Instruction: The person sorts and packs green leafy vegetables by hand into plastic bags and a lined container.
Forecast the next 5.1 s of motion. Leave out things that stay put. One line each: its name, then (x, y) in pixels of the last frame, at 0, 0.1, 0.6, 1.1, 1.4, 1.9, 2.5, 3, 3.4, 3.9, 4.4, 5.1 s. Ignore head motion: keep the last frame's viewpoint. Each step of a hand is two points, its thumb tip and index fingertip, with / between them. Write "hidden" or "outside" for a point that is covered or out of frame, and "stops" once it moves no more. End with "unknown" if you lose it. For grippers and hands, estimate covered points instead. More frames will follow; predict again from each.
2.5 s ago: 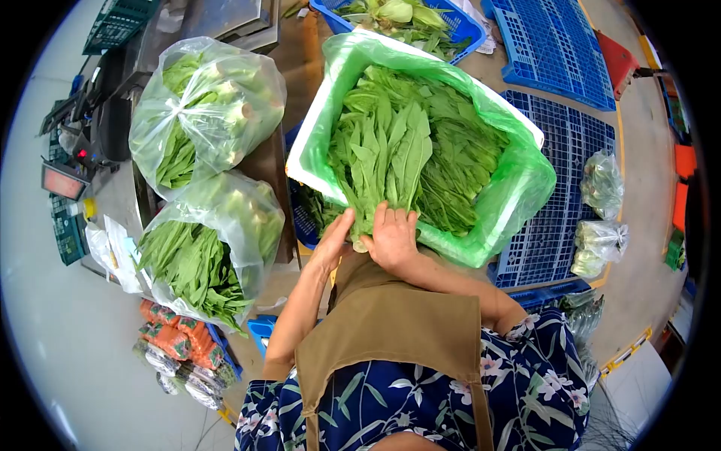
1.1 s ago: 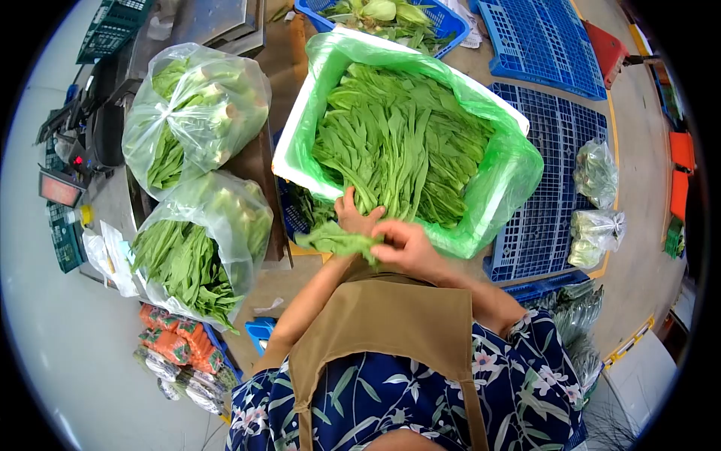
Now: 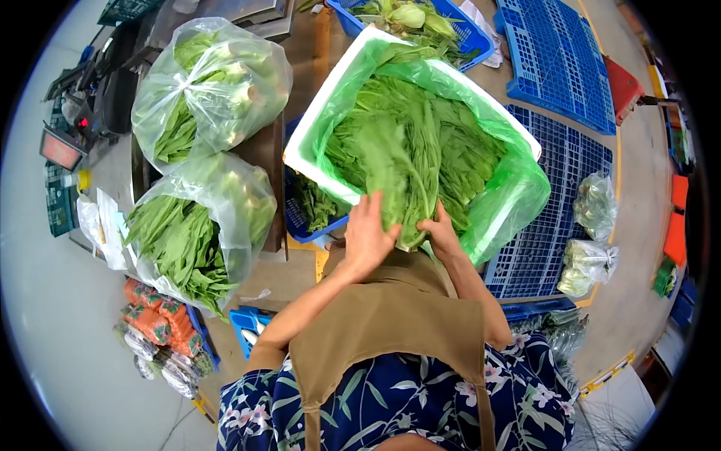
open clear plastic bag of greens: (199, 231) (199, 231) (199, 231) (199, 231) (199, 231) (199, 231) (199, 231) (199, 231) (210, 230) (156, 281) (169, 271) (189, 256)
bunch of long-leaf lettuce: (403, 175) (413, 165) (406, 173) (400, 172) (406, 178) (444, 161) (312, 160) (109, 204) (146, 287) (148, 281) (162, 275) (161, 302)
left hand: (395, 227)/(377, 191) (407, 240)/(409, 209) (408, 211)/(411, 203) (383, 193)/(380, 193) (380, 196)/(369, 188) (419, 244)/(414, 212) (369, 328)/(335, 301) (155, 301)/(146, 306) (147, 289)/(144, 285) (96, 321)/(96, 313) (114, 309)/(114, 304) (214, 289)/(194, 262)
right hand: (420, 224)/(426, 193) (427, 227)/(423, 199) (412, 193)/(405, 191) (423, 190)/(409, 196) (440, 194)/(417, 196) (445, 199)/(419, 190) (388, 185)/(368, 175) (188, 216)/(182, 193) (204, 265)/(174, 239) (195, 273)/(161, 252) (195, 267)/(172, 263) (215, 246)/(207, 245)

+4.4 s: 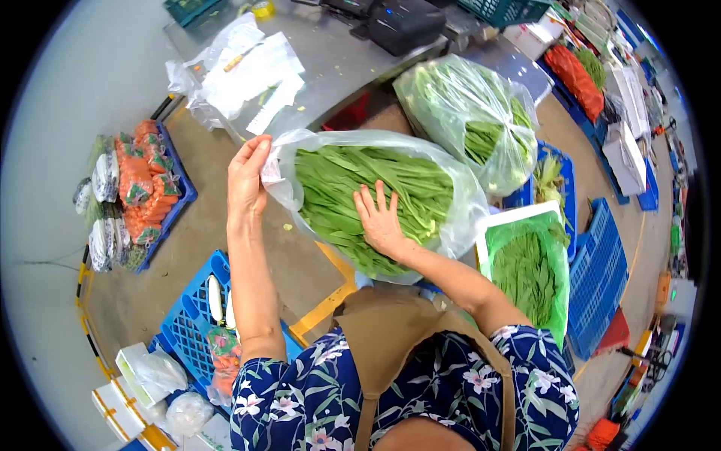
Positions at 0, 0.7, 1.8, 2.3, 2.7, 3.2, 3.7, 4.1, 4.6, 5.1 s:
bunch of long-leaf lettuce: (370, 197) (378, 226) (378, 226) (378, 226) (391, 211) (392, 217) (390, 220) (390, 220) hidden hidden
left hand: (265, 142)/(268, 138) (373, 256)/(404, 224) (377, 248)/(398, 231) (380, 242)/(397, 230) (381, 222)/(391, 206) (377, 264)/(389, 239) (406, 272)/(405, 265) (441, 281)/(442, 277) (493, 300)/(493, 298) (526, 311)/(526, 307)
right hand: (370, 221)/(359, 192) (470, 246)/(474, 241) (499, 237)/(497, 227) (462, 191)/(478, 183) (451, 181)/(463, 173) (428, 228)/(441, 205) (436, 271)/(435, 254) (510, 274)/(516, 264) (510, 330)/(523, 329) (494, 348)/(505, 338)

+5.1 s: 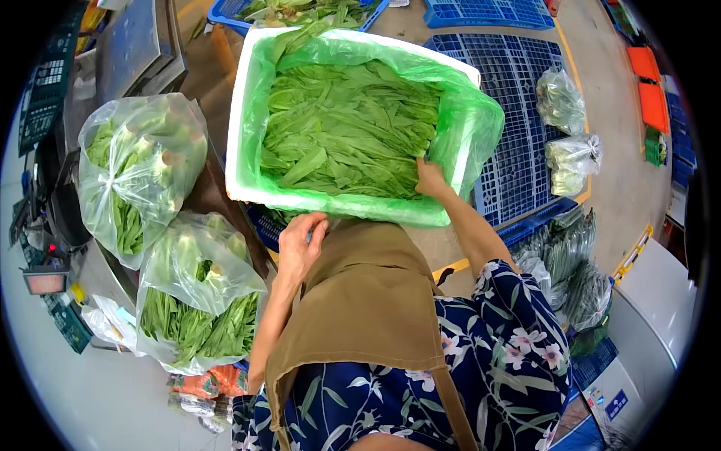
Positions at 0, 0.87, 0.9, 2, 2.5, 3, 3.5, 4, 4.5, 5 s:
large lettuce head: hidden (337, 180) (333, 184) (225, 225) (256, 206) (237, 189) (202, 185) (250, 127) (208, 207) (188, 243)
small lettuce head: hidden (389, 184) (389, 185) (401, 139) (341, 169) (318, 148) (303, 130) (329, 98) (308, 146) (311, 142)
left hand: (324, 224)/(321, 216) (323, 201)/(342, 206) (315, 204)/(338, 209) (235, 252)/(274, 229) (256, 240)/(308, 221) (273, 243)/(259, 236) (251, 246)/(248, 243) (280, 278)/(279, 275) (282, 255)/(279, 256) (296, 235)/(274, 243)
right hand: (420, 187)/(420, 163) (405, 198)/(409, 173) (404, 199)/(408, 174) (417, 156)/(378, 151) (352, 160)/(301, 159) (331, 137)/(290, 129) (315, 127)/(281, 124) (337, 112)/(317, 107) (329, 153)/(299, 157) (333, 170)/(302, 162)

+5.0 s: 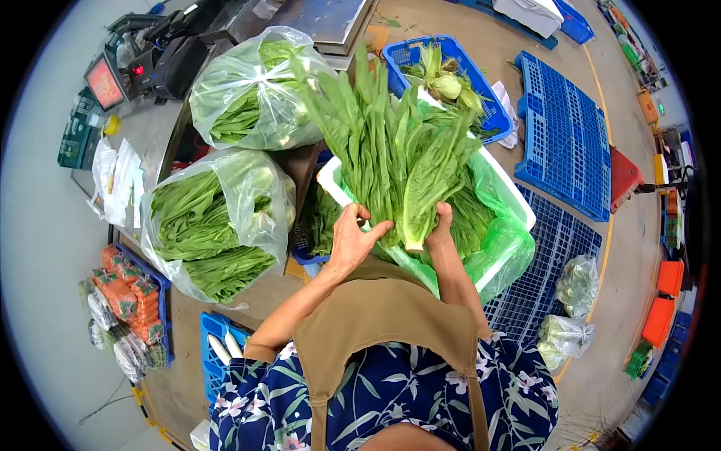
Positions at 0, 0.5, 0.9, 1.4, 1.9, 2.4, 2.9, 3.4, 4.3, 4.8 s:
large lettuce head: (366, 152) (395, 153) (385, 192) (386, 191) (400, 177) stops
small lettuce head: (434, 180) (447, 191) (420, 196) (419, 197) (446, 209) (423, 200) (444, 182) (456, 204) (455, 208) (436, 201)
long lettuce leaf: hidden hidden (367, 170) (355, 192) hidden hidden hidden hidden hidden hidden
left hand: (387, 225)/(364, 220) (383, 212)/(371, 206) (374, 227)/(370, 230) (339, 245)/(336, 243) (363, 229)/(358, 222) (402, 226)/(398, 207) (417, 248)/(423, 223) (391, 238)/(380, 217) (404, 195)/(408, 204) (389, 200)/(387, 200)
right hand: (437, 205)/(414, 189) (450, 206)/(432, 188) (424, 214)/(407, 210) (426, 214)/(411, 208) (445, 239)/(421, 217) (424, 226)/(422, 219) (435, 207)/(425, 197) (468, 224)/(441, 205) (463, 221)/(447, 207) (442, 214)/(428, 200)

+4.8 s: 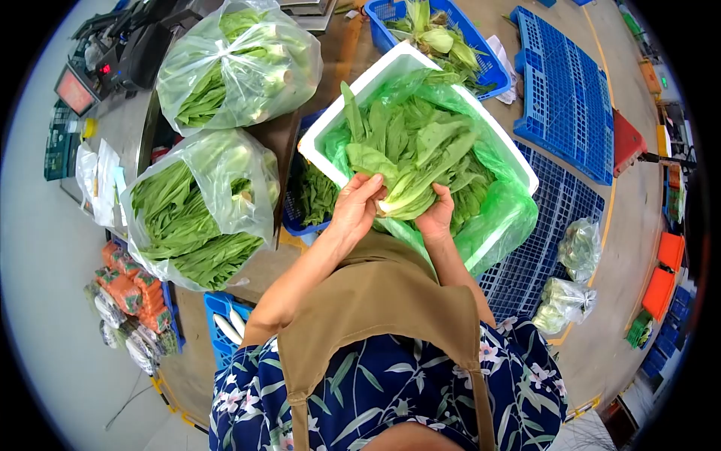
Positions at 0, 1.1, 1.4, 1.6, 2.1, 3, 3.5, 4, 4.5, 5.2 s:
open clear plastic bag of greens: (202, 210) (202, 210) (202, 210) (202, 210) (202, 210) (202, 210) (202, 210) (202, 210) (196, 238) (178, 215)
large lettuce head: (377, 135) (368, 148) (366, 122) (359, 129) (348, 116) (385, 117) (385, 95) (334, 105) (119, 190) (164, 197)
small lettuce head: (428, 171) (449, 193) (406, 170) (400, 141) (376, 134) (410, 142) (411, 130) (305, 155) (88, 273) (147, 259)
long lettuce leaf: hidden hidden hidden hidden hidden (221, 119) (292, 177) hidden hidden hidden
left hand: (374, 174)/(371, 174) (336, 178)/(345, 167) (319, 187)/(343, 167) (324, 194)/(346, 173) (293, 187)/(279, 168) (255, 190)/(257, 184) (291, 193)/(281, 185) (172, 235)/(149, 235) (108, 263)/(111, 256) (99, 222)/(105, 224)
right hand: (436, 184)/(420, 168) (444, 206)/(438, 198) (402, 182)/(390, 174) (401, 157)/(365, 144) (358, 134)/(347, 120) (396, 140)/(382, 124) (383, 151)/(383, 117) (358, 162)/(344, 125) (165, 250)/(142, 236) (165, 213)/(147, 198)

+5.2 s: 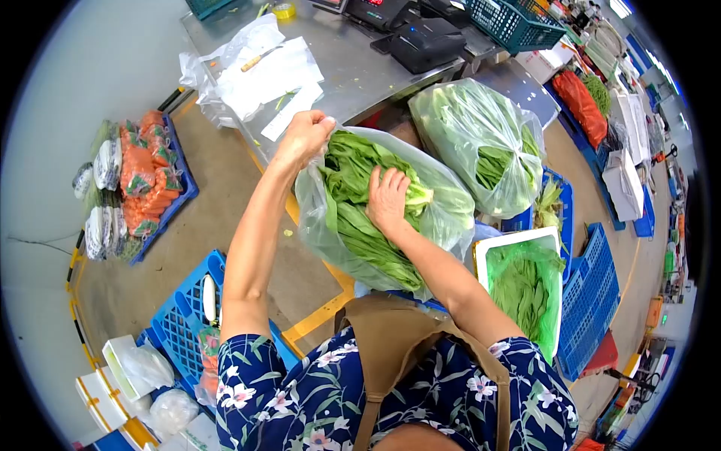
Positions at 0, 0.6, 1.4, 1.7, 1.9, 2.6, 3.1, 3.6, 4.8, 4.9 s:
large lettuce head: (370, 175) (397, 203) (397, 203) hidden hidden hidden hidden hidden hidden hidden
small lettuce head: (372, 231) (407, 241) hidden hidden hidden hidden hidden hidden hidden hidden
bunch of long-leaf lettuce: hidden hidden hidden hidden hidden (509, 280) (505, 278) (537, 284) (567, 300) (571, 297)
left hand: (334, 122)/(331, 131) (387, 176)/(377, 151) (412, 181)/(406, 169) (427, 183)/(417, 167) (430, 193)/(414, 179) (504, 264)/(513, 246) (501, 257)/(500, 243) (523, 279)/(508, 278) (535, 335)/(554, 321) (547, 328)/(557, 305)
right hand: (376, 194)/(381, 166) (459, 237)/(468, 224) (489, 227)/(493, 217) (514, 288)/(521, 279) (503, 330)/(509, 329) (512, 273)/(513, 267) (482, 259)/(485, 247) (515, 300)/(531, 287) (550, 324)/(542, 304) (551, 321)/(544, 300)

